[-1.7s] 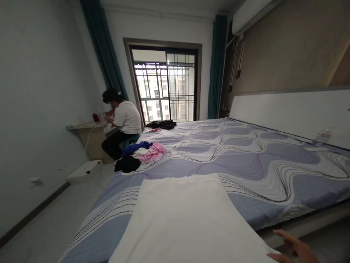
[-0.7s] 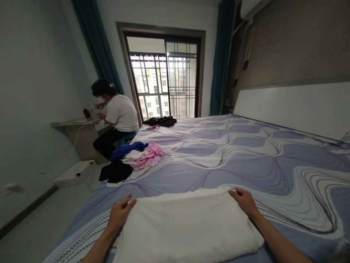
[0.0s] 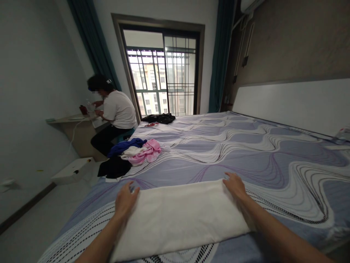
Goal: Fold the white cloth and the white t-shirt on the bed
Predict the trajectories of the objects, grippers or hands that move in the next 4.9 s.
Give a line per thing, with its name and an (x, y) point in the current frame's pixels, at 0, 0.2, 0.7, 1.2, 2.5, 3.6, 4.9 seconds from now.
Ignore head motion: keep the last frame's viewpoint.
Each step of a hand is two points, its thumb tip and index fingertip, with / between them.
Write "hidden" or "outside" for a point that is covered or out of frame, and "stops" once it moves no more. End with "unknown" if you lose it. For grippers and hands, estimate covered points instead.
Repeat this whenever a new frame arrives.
plain white cloth: (182, 216) (182, 216) (182, 216) (182, 216) (178, 216) (182, 214) (177, 226)
left hand: (145, 188)/(141, 181) (174, 204)/(176, 191) (146, 207)/(144, 194) (122, 217)/(124, 218) (136, 192)/(130, 193) (172, 203)/(176, 193) (155, 227)/(155, 210)
right hand: (220, 180)/(220, 174) (187, 202)/(187, 188) (218, 196)/(221, 184) (222, 191)/(225, 181) (218, 182)/(224, 178) (178, 200)/(180, 188) (146, 231)/(120, 237)

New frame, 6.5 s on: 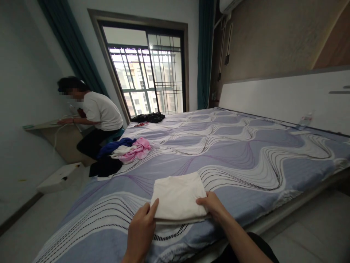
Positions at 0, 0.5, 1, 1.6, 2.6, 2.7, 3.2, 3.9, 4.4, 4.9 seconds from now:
plain white cloth: (179, 197) (175, 202) (176, 206) (174, 207) (174, 207) (174, 207) (174, 207) (174, 207) (171, 211) (176, 202)
left hand: (149, 218)/(158, 202) (144, 233)/(148, 213) (142, 235)/(146, 214) (161, 197)/(161, 185) (164, 198)/(164, 187) (168, 201)/(168, 189) (169, 201)/(166, 187) (155, 198)/(151, 188) (146, 196)/(148, 194) (158, 205)/(160, 202)
right hand: (198, 201)/(196, 198) (191, 195)/(192, 190) (197, 196)/(200, 188) (172, 192)/(175, 180) (171, 201)/(171, 187) (170, 202)/(171, 188) (179, 194)/(181, 183) (173, 195)/(176, 183) (152, 197)/(151, 187) (162, 174)/(164, 175)

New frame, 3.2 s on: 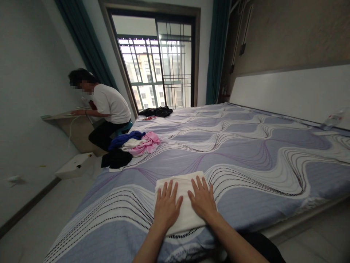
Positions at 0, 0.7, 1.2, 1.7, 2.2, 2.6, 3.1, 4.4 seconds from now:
plain white cloth: (185, 203) (185, 203) (180, 207) (187, 199) (247, 178) (262, 176) (247, 170) (247, 170)
left hand: (180, 198)/(177, 183) (166, 193)/(161, 183) (157, 190)/(158, 189) (171, 202)/(172, 199) (226, 171)/(222, 174) (237, 146)/(232, 149) (244, 179)/(239, 166) (247, 182)/(243, 169)
right hand: (190, 191)/(192, 180) (184, 192)/(187, 180) (162, 192)/(161, 182) (173, 170)/(176, 171) (284, 155)/(285, 157) (267, 141)/(265, 141) (237, 163)/(235, 156) (222, 149)/(221, 145)

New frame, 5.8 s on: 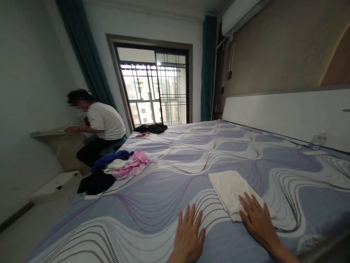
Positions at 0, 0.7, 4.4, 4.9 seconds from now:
white and pink printed t-shirt: (132, 165) (132, 165) (160, 237) (153, 231)
left hand: (205, 230)/(204, 211) (136, 238)/(141, 221) (82, 239)/(60, 244) (100, 232)/(96, 226)
right hand: (240, 211)/(237, 197) (146, 240)/(142, 227) unknown

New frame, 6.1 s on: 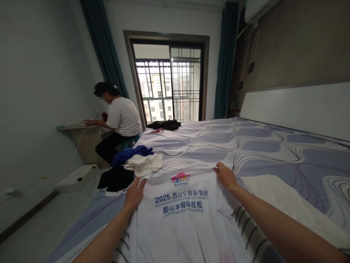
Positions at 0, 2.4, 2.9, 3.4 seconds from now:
white and pink printed t-shirt: (183, 219) hidden hidden (193, 244)

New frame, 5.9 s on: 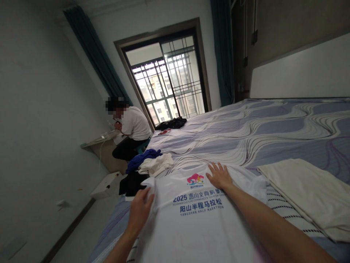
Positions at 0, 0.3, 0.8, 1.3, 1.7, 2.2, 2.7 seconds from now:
white and pink printed t-shirt: hidden (201, 225) (209, 229) (207, 232) (205, 235) (201, 233) (201, 222)
right hand: (207, 173)/(209, 164) (207, 173)/(209, 164) (229, 188)/(227, 176) unknown

